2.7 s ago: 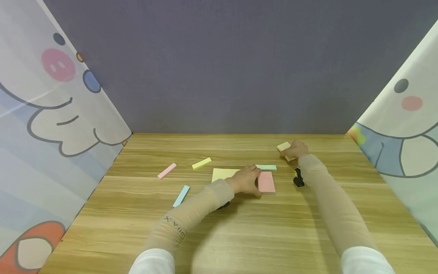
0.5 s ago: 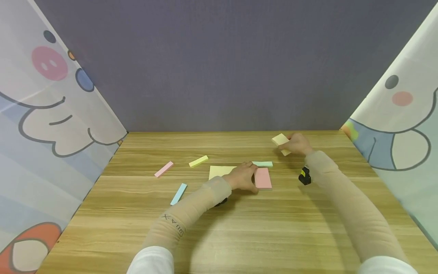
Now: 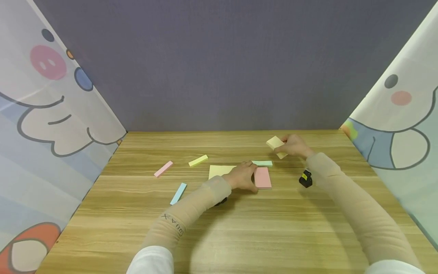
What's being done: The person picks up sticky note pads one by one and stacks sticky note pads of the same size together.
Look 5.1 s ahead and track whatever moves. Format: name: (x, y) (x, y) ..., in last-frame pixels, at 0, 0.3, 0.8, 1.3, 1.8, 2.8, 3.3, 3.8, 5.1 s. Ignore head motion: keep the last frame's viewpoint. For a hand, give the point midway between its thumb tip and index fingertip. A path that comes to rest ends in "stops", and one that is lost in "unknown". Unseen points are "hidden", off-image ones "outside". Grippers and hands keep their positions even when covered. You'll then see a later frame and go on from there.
small yellow rectangular sticky note pad: (276, 147) (272, 149) (271, 157) (272, 161) (270, 166) (270, 172) (270, 175) (268, 175) (263, 176)
right hand: (279, 148) (274, 150) (272, 160) (273, 165) (271, 170) (273, 176) (267, 181) (266, 180) (260, 175)

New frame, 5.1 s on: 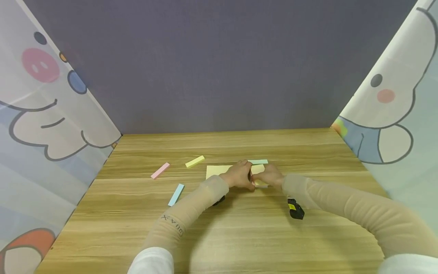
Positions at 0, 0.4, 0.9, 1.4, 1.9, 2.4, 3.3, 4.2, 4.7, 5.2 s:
left hand: (255, 184) (255, 180) (255, 179) (255, 179) (253, 177) (252, 171) stops
right hand: (257, 174) (255, 176) (266, 180) (268, 184) (268, 186) stops

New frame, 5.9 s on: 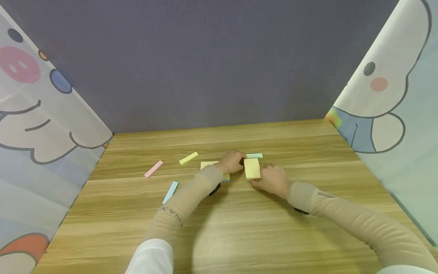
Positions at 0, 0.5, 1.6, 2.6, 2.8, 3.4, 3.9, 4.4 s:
left hand: (246, 166) (246, 167) (245, 166) (238, 162) (236, 159) (224, 162) (202, 165) (175, 183)
right hand: (258, 182) (261, 182) (259, 179) (262, 171) (262, 169) (257, 166) (245, 167) (235, 170)

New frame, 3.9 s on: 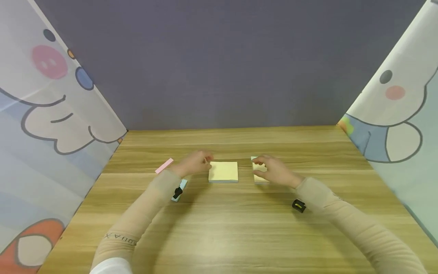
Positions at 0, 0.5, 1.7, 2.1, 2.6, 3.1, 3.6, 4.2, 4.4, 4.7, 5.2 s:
narrow blue sticky note pad: (180, 190) (180, 190) (196, 190) (204, 190) (203, 191) (203, 191) (212, 192) (224, 191) stops
left hand: (211, 165) (185, 180) (189, 199) (198, 198) (194, 200) (195, 199) (204, 199) (215, 197) stops
right hand: (254, 168) (243, 171) (237, 179) (234, 181) (214, 190) (211, 195) (220, 197) (232, 198) stops

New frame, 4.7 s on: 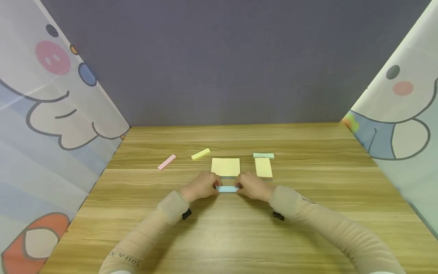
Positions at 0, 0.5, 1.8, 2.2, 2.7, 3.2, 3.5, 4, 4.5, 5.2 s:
right hand: (236, 195) (237, 195) (243, 180) (253, 166) (265, 153) (270, 151) (272, 153) (269, 159) stops

